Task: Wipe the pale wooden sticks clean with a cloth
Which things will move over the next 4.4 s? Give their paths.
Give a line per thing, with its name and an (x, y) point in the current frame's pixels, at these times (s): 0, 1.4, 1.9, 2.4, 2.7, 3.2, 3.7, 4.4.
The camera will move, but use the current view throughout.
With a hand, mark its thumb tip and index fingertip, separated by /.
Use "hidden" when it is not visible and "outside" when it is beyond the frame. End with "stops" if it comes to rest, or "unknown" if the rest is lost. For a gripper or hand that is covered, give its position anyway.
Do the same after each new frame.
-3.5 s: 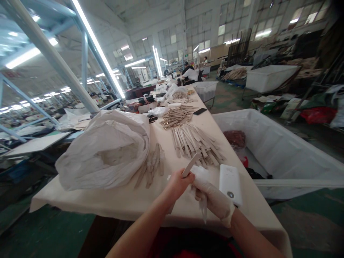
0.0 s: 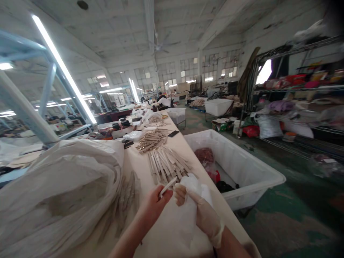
white wiping cloth: (188, 201) hidden hidden (211, 195) (207, 210) (196, 201) (188, 193) (185, 211)
single pale wooden stick: (164, 191) hidden hidden (178, 194) (188, 216) (170, 249) (172, 212) (126, 192)

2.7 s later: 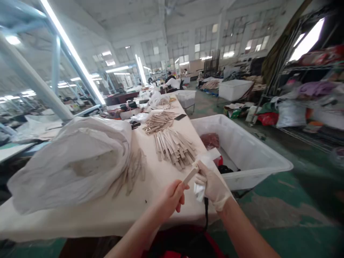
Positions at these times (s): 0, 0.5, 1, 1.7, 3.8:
white wiping cloth: (202, 181) (193, 173) (186, 167) (182, 181) (209, 180)
single pale wooden stick: (184, 183) (166, 205) (170, 181) (131, 163) hidden
left hand: (183, 183)/(187, 191) (177, 189)/(179, 198) (164, 187)/(167, 197) (131, 171)/(133, 173) (146, 197)/(150, 198)
right hand: (198, 161)/(199, 169) (185, 171)/(187, 174) (177, 170)/(178, 175) (177, 170)/(173, 167) (213, 165)/(216, 165)

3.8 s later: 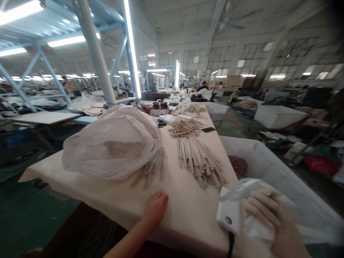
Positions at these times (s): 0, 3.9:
white wiping cloth: (255, 215) outside
left hand: (165, 199)/(167, 201) outside
right hand: (264, 200)/(270, 201) outside

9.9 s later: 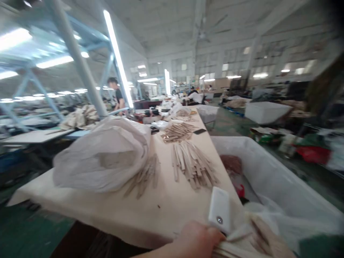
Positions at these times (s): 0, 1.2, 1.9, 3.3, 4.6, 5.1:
white wiping cloth: hidden (227, 232) (220, 221) outside (248, 240) (260, 229)
bunch of pale wooden sticks: (231, 249) (206, 204) (158, 165) (239, 214) (215, 187) (220, 208)
left hand: outside/(222, 251) (202, 225)/(199, 226) (160, 179)/(158, 183) (220, 223)/(216, 219) (219, 196)/(216, 199) (209, 224)/(205, 226)

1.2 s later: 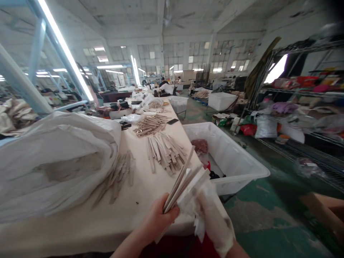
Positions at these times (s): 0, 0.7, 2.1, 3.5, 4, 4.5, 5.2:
white wiping cloth: (198, 206) (192, 199) (188, 234) (213, 207) (221, 194) (212, 201) (197, 211)
bunch of pale wooden sticks: (180, 188) (130, 163) (206, 188) (187, 170) (191, 188) (186, 184) (133, 167)
left hand: (178, 208)/(175, 210) (133, 178)/(132, 181) (192, 201)/(190, 198) (190, 178)/(188, 181) (183, 205)/(180, 208) (184, 198)/(181, 203) (136, 174)/(135, 176)
right hand: (197, 188)/(191, 187) (185, 183)/(180, 182) (179, 201)/(175, 207) (210, 188)/(207, 198) (226, 170)/(223, 181) unknown

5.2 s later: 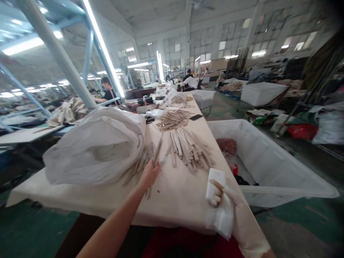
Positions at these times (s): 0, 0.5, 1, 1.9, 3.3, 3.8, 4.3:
white wiping cloth: (222, 214) (213, 205) (237, 214) (272, 207) (262, 214) (276, 199) (276, 223)
bunch of pale wooden sticks: (156, 158) (205, 178) (195, 186) (222, 198) (216, 202) hidden hidden
left hand: (159, 164)/(158, 166) (206, 198)/(202, 196) (196, 195)/(195, 199) (221, 215)/(216, 215) (215, 212)/(214, 216) unknown
right hand: (221, 188)/(214, 182) (216, 187)/(208, 185) (242, 183)/(242, 195) (261, 184)/(254, 186) (255, 188)/(248, 189) (261, 188)/(259, 192) (283, 189)/(275, 204)

